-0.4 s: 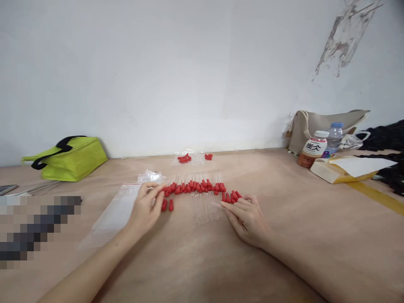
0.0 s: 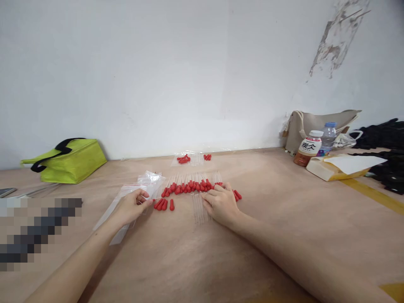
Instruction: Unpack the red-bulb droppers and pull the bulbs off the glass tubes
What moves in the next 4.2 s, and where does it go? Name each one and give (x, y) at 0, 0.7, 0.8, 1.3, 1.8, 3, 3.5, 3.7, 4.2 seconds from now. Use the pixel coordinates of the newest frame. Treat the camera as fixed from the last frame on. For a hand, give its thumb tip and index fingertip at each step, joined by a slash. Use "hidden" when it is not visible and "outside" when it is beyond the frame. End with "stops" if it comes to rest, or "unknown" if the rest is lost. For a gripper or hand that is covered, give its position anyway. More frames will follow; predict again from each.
glass dropper tube: (199, 194) (194, 207) (194, 209) hidden hidden hidden hidden hidden hidden
red rubber bulb: hidden hidden hidden hidden (182, 188) (197, 226) (151, 190) (154, 195) (150, 205)
glass dropper tube: hidden hidden hidden hidden (187, 179) (208, 225) (217, 194) (212, 194) (205, 207)
left hand: (154, 199)/(148, 198) (157, 195)/(155, 197) (163, 195)/(159, 199) (197, 182)/(187, 186) (181, 191)/(181, 194) (196, 227)/(196, 229) (151, 192)/(151, 188) (156, 197)/(151, 194) (153, 195)/(150, 197)
right hand: (205, 197)/(204, 201) (195, 218)/(202, 207) (202, 207)/(206, 201) (240, 198)/(237, 201) (238, 200)/(233, 192) (217, 225)/(215, 226) (225, 199)/(219, 196) (219, 195)/(214, 197) (203, 210)/(206, 206)

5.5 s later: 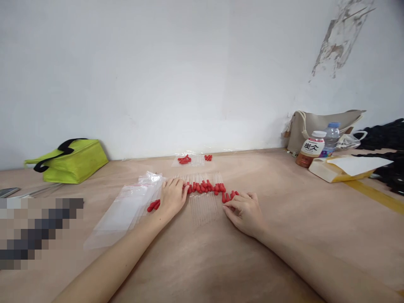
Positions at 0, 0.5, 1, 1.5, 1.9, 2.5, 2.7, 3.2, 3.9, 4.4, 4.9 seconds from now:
red rubber bulb: (186, 186) (199, 215) (203, 226) (201, 229) (181, 203) (151, 201) (151, 202) hidden hidden hidden hidden
glass dropper tube: hidden (215, 212) (211, 226) (211, 229) (219, 205) (215, 198) (214, 205) hidden hidden hidden hidden
red rubber bulb: hidden hidden hidden hidden hidden hidden hidden hidden (212, 178) (194, 212) (199, 219)
glass dropper tube: hidden hidden hidden hidden hidden hidden hidden hidden (223, 170) (206, 214) (207, 220)
left hand: (187, 185)/(185, 188) (188, 219)/(191, 222) (200, 228)/(204, 227) (197, 230)/(201, 231) (177, 206)/(182, 205) (153, 197)/(150, 198) (153, 194)/(151, 199) (198, 190)/(197, 189) (210, 177)/(208, 180) (185, 215)/(190, 215) (197, 219)/(200, 219)
right hand: (227, 205)/(226, 210) (219, 219)/(214, 201) (217, 225)/(214, 225) (220, 227)/(218, 229) (228, 208)/(222, 204) (221, 202)/(221, 206) (216, 206)/(219, 206) (210, 214)/(216, 205) (233, 191)/(231, 189) (216, 216)/(210, 211) (213, 221)/(212, 219)

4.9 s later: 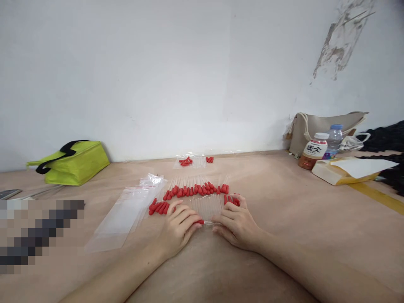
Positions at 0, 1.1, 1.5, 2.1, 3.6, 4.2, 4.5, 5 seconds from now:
red rubber bulb: (201, 222) (153, 195) (153, 203) hidden hidden hidden hidden hidden
glass dropper tube: (209, 223) (221, 198) (219, 210) hidden hidden hidden hidden hidden
red rubber bulb: hidden hidden hidden hidden (201, 224) (184, 222) (169, 195) (154, 203)
glass dropper tube: hidden hidden hidden hidden (209, 224) (221, 217) (225, 196) (221, 199)
left hand: (199, 222)/(202, 221) (154, 197)/(152, 193) (157, 197)/(154, 201) (183, 194)/(183, 195) (201, 228)/(204, 222) (187, 227)/(189, 232) (166, 200)/(171, 193) (163, 200)/(159, 199)
right hand: (216, 224)/(214, 222) (227, 202)/(223, 202) (220, 211)/(223, 208) (233, 197)/(231, 202) (216, 224)/(214, 224) (227, 217)/(225, 219) (230, 201)/(226, 199) (227, 199)/(224, 202)

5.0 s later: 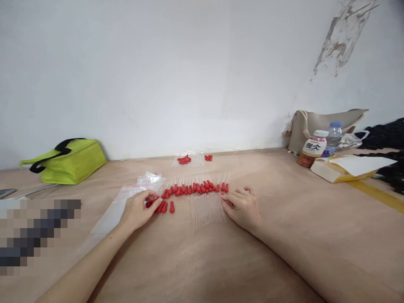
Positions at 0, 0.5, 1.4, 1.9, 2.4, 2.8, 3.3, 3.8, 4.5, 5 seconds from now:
glass dropper tube: (220, 198) (219, 209) hidden hidden hidden hidden hidden hidden hidden hidden
red rubber bulb: hidden hidden hidden (185, 214) (198, 225) (191, 224) (146, 189) (151, 199) hidden hidden
glass dropper tube: hidden hidden hidden (203, 208) (207, 225) (214, 222) (220, 194) (220, 208) hidden hidden
left hand: (161, 199)/(158, 198) (190, 197)/(189, 194) unknown
right hand: (225, 197)/(223, 201) (217, 214)/(218, 205) (223, 208)/(223, 206) (224, 209)/(221, 195) (214, 224)/(215, 226) (225, 218)/(223, 220) (225, 198)/(221, 199) (218, 211)/(219, 206) (243, 188)/(242, 196) (240, 190)/(240, 198)

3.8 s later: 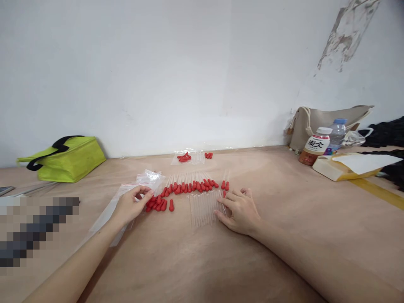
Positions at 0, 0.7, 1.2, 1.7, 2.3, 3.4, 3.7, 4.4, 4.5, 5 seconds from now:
red rubber bulb: hidden hidden hidden (204, 191) (202, 225) (154, 188) (156, 194) (151, 191) stops
glass dropper tube: hidden hidden hidden (220, 187) (211, 226) (218, 202) (216, 208) (221, 207) (221, 207) hidden
left hand: (153, 192)/(151, 192) (225, 179)/(220, 180) (223, 182)/(218, 186) (205, 193)/(204, 195) (202, 227)/(203, 226) (158, 190)/(153, 188) (159, 193)/(155, 194) (157, 185)/(153, 189) (166, 186)/(162, 190) (231, 182)/(223, 188)
right hand: (218, 210)/(219, 205) (243, 186)/(243, 195) (241, 188)/(240, 197) (240, 196)/(241, 176) (218, 225)/(218, 227) (219, 203)/(217, 203) (213, 215)/(214, 206) (240, 188)/(237, 190) (244, 185)/(242, 186) (250, 182)/(247, 183)

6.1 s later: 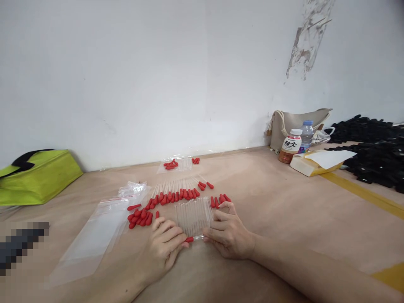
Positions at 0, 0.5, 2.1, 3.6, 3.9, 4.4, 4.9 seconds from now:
red rubber bulb: (189, 240) (189, 240) (131, 202) hidden hidden hidden hidden
glass dropper tube: (199, 238) (200, 239) (201, 219) hidden hidden hidden hidden
red rubber bulb: (210, 185) (210, 185) (210, 185) (195, 229) (199, 238) (181, 220) (131, 197)
glass dropper tube: hidden hidden hidden (208, 228) (209, 237) (217, 207) (207, 203)
left hand: (187, 240)/(189, 241) (184, 240)/(190, 244) (136, 197)/(131, 201) (193, 234)/(198, 224) (194, 240)/(201, 240) (175, 226)/(184, 216) (134, 198)/(128, 197)
right hand: (206, 236)/(207, 237) (208, 238)/(210, 240) (195, 225)/(200, 216) (213, 228)/(209, 225) (216, 236)/(216, 238) (228, 211)/(218, 206) (210, 201)/(206, 204)

